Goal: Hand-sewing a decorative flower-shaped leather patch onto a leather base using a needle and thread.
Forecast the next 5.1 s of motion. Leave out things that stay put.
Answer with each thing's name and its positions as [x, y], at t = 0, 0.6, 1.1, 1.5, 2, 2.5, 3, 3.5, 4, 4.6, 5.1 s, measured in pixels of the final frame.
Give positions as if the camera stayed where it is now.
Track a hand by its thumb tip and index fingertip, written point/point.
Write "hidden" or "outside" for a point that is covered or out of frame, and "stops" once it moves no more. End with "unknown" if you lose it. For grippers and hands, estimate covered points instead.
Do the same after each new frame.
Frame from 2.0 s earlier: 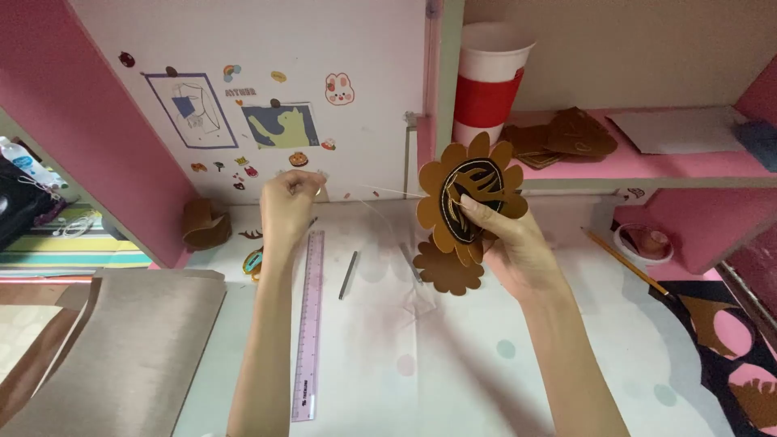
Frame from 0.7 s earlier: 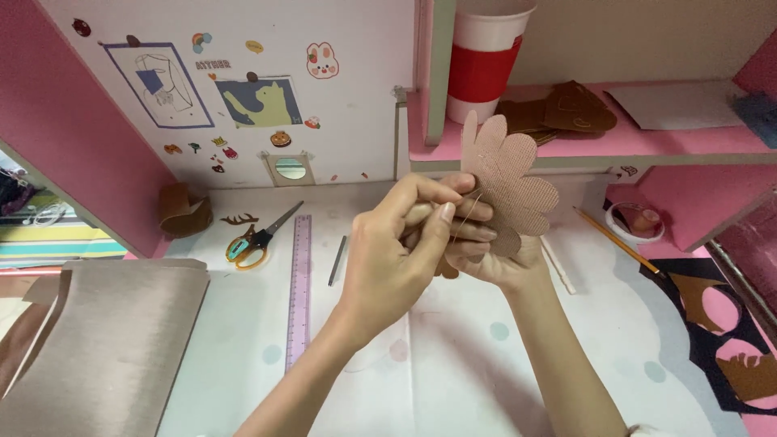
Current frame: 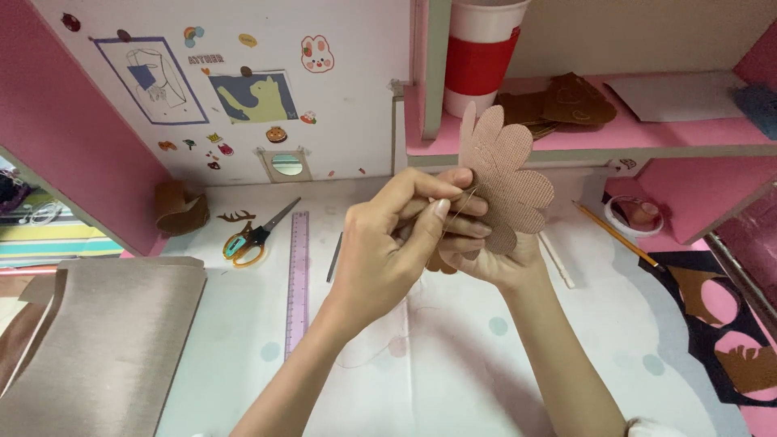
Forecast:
brown leather flower with black center and antler patch: [500, 178] [500, 176] [474, 166] [465, 172] [467, 171] [467, 170] [468, 169] [472, 171] [451, 177] [474, 159] [672, 118]
sewing needle with tan thread: [459, 198] [458, 195] [433, 187] hidden hidden hidden hidden hidden hidden [431, 226] [45, 191]
left hand: [441, 204]/[455, 201] [441, 201]/[457, 200] [416, 192]/[436, 195] [416, 188]/[436, 181] [416, 194]/[438, 184] [408, 196]/[430, 188] [405, 200]/[428, 185] [412, 196]/[432, 176] [369, 156]/[389, 128] [418, 222]/[415, 224] [24, 150]/[53, 185]
right hand: [474, 177]/[467, 182] [478, 175]/[466, 180] [453, 178]/[454, 191] [444, 190]/[441, 173] [445, 193]/[440, 164] [444, 186]/[437, 161] [448, 177]/[439, 164] [452, 178]/[444, 169] [433, 177]/[433, 173] [468, 158]/[473, 149] [659, 117]/[689, 122]

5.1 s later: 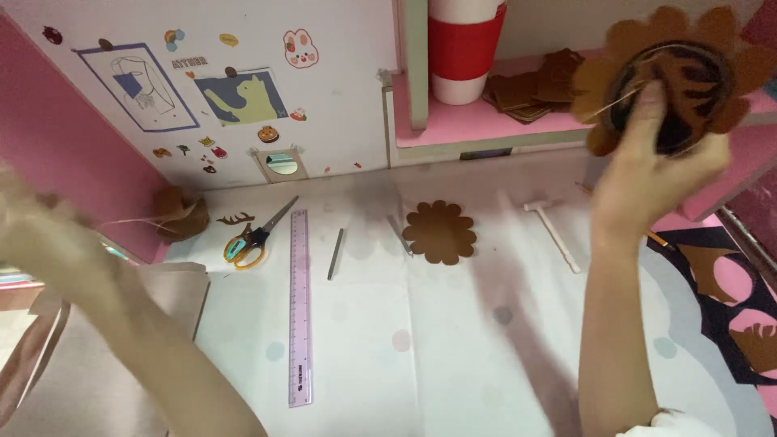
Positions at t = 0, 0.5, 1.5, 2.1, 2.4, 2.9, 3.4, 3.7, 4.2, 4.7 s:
brown leather flower with black center and antler patch: [668, 87] [448, 173] [475, 149] [439, 166] [451, 159] [445, 170] [457, 153] [466, 145] [443, 151] [446, 152]
sewing needle with tan thread: [30, 204] [425, 174] [380, 228] [365, 213] [351, 201] [373, 224] [442, 208] [401, 207] [396, 166] [407, 168]
left hand: [5, 165]/[38, 198] [425, 181]/[441, 179] [426, 188]/[433, 173] [406, 183]/[401, 190] [388, 170]/[397, 172] [418, 186]/[411, 182] [444, 213]/[445, 216] [393, 198]/[415, 196] [381, 172]/[407, 174] [398, 180]/[404, 174]
right hand: [653, 87]/[686, 90] [441, 157]/[453, 159] [455, 165]/[439, 165] [423, 167]/[416, 169] [432, 156]/[428, 153] [443, 157]/[451, 154] [458, 152]/[467, 151] [461, 143]/[465, 141] [438, 164]/[442, 165] [442, 162]/[443, 156]

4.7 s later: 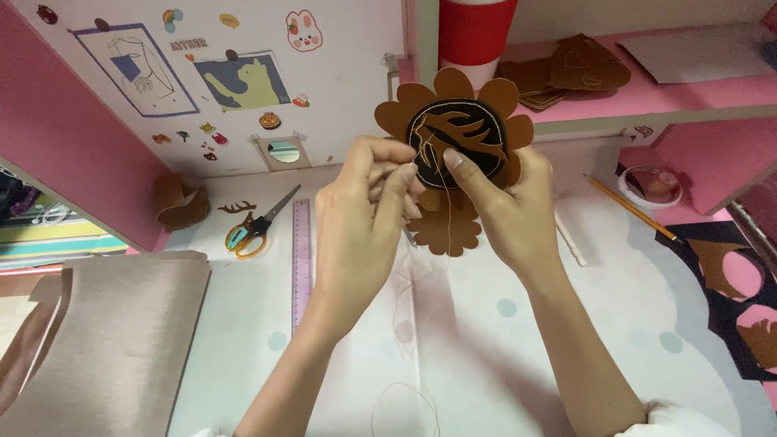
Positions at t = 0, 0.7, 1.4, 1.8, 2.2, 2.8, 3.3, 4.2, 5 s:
brown leather flower with black center and antler patch: [455, 141] [439, 157] [437, 153] [434, 158] [448, 146] [431, 165] [474, 138] [438, 151] [510, 119]
sewing needle with tan thread: [415, 158] [413, 172] [411, 158] [408, 154] [420, 153] [246, 154] [142, 155] [390, 173] [218, 129]
left hand: [405, 170]/[411, 164] [403, 183]/[412, 182] [405, 173]/[407, 184] [408, 162]/[407, 175] [385, 151]/[405, 176] [380, 156]/[387, 156] [146, 154]/[127, 149] [406, 160]/[416, 163] [220, 137]/[232, 131]
right hand: [451, 152]/[452, 146] [440, 156]/[437, 133] [440, 157]/[443, 151] [426, 164]/[436, 148] [428, 152]/[438, 141] [414, 172]/[420, 169] [469, 151]/[466, 130] [425, 156]/[416, 155] [490, 132]/[477, 140]

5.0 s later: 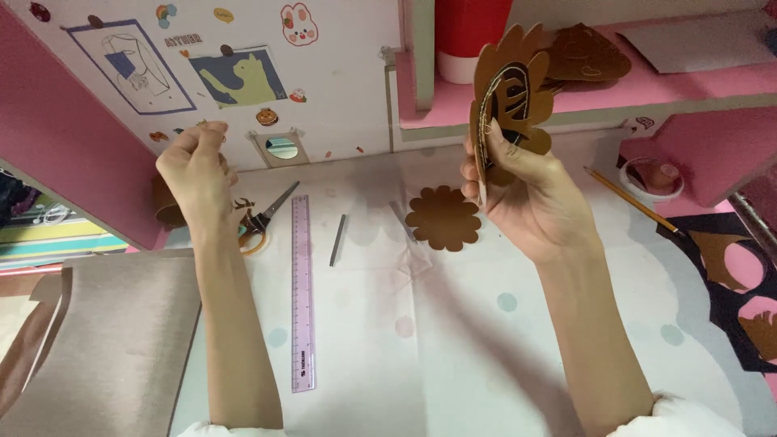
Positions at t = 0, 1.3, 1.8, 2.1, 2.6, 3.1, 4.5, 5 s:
brown leather flower with black center and antler patch: [507, 112] [499, 140] [499, 140] [497, 142] [454, 139] [457, 142] [460, 144] [441, 153]
sewing needle with tan thread: [214, 126] [457, 174] [456, 173] [453, 174] hidden hidden [417, 169] [424, 158]
left hand: [215, 134]/[228, 128] [434, 191]/[454, 180] [430, 189]/[451, 176] [431, 188]/[450, 179] [403, 170]/[413, 178] [405, 174]/[424, 175] [419, 168]/[402, 189] [414, 171]/[420, 179]
right hand: [487, 126]/[474, 134] [464, 159]/[460, 160] [466, 158]/[461, 159] [468, 147]/[459, 160] [448, 163]/[448, 175] [452, 151]/[446, 154] [452, 152]/[444, 193] [433, 162]/[426, 171]

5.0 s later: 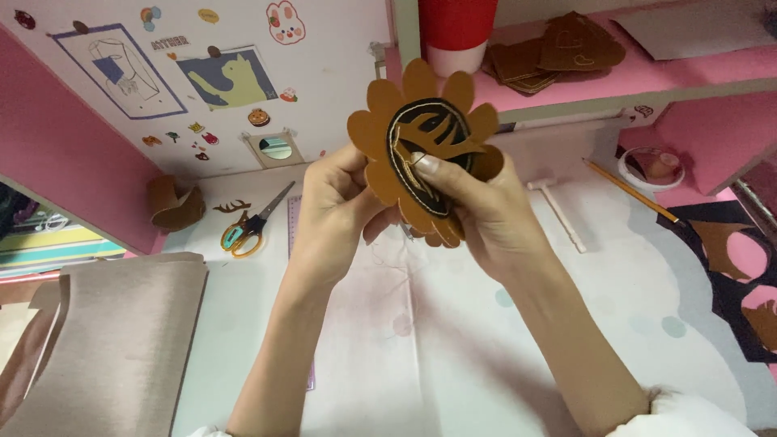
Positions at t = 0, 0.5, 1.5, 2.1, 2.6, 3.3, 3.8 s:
brown leather flower with black center and antler patch: [427, 151] [449, 136] [618, 64] [445, 146] [488, 113] [431, 138] [414, 150]
sewing needle with tan thread: [408, 157] [415, 145] [44, 194] [401, 158] [338, 176] [401, 164] hidden
left hand: [400, 170]/[407, 178] [407, 146]/[404, 130] [3, 170]/[48, 179] [382, 163]/[391, 168] [315, 172]/[331, 184] [401, 177]/[406, 171] [367, 179]/[364, 151]
right hand: [418, 160]/[413, 169] [437, 141]/[439, 137] [601, 64]/[675, 78] [430, 141]/[458, 173] [471, 111]/[492, 98] [429, 151]/[403, 159] [399, 153]/[408, 175]

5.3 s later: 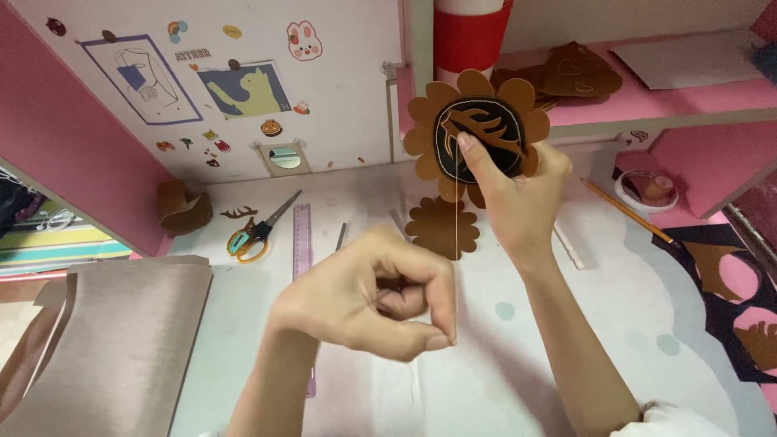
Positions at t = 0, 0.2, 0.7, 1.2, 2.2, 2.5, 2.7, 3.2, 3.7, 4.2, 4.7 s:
brown leather flower with black center and antler patch: [476, 138] [462, 144] [437, 161] [443, 158] [443, 153] [436, 163] [425, 170] [439, 156] [448, 152] [441, 160] [434, 162]
sewing needle with tan thread: [455, 337] [387, 247] [396, 209] [406, 164] [415, 173] [412, 179] [405, 181] [412, 175] stops
left hand: [442, 338]/[437, 340] [362, 261]/[381, 254] [334, 172]/[368, 132] [403, 168]/[403, 170] [404, 188]/[414, 191] [397, 189]/[410, 197] [392, 192]/[406, 197] [401, 187]/[412, 194] [403, 187]/[411, 190] [403, 188]/[411, 196] [406, 182]/[406, 201]
right hand: [465, 135]/[470, 139] [454, 146]/[447, 138] [432, 166]/[441, 159] [427, 165]/[444, 145] [437, 158]/[450, 149] [428, 160]/[436, 162] [438, 174]/[430, 164] [417, 170]/[429, 155] [425, 162]/[432, 156] [433, 174]/[442, 164] [440, 159]/[440, 154]

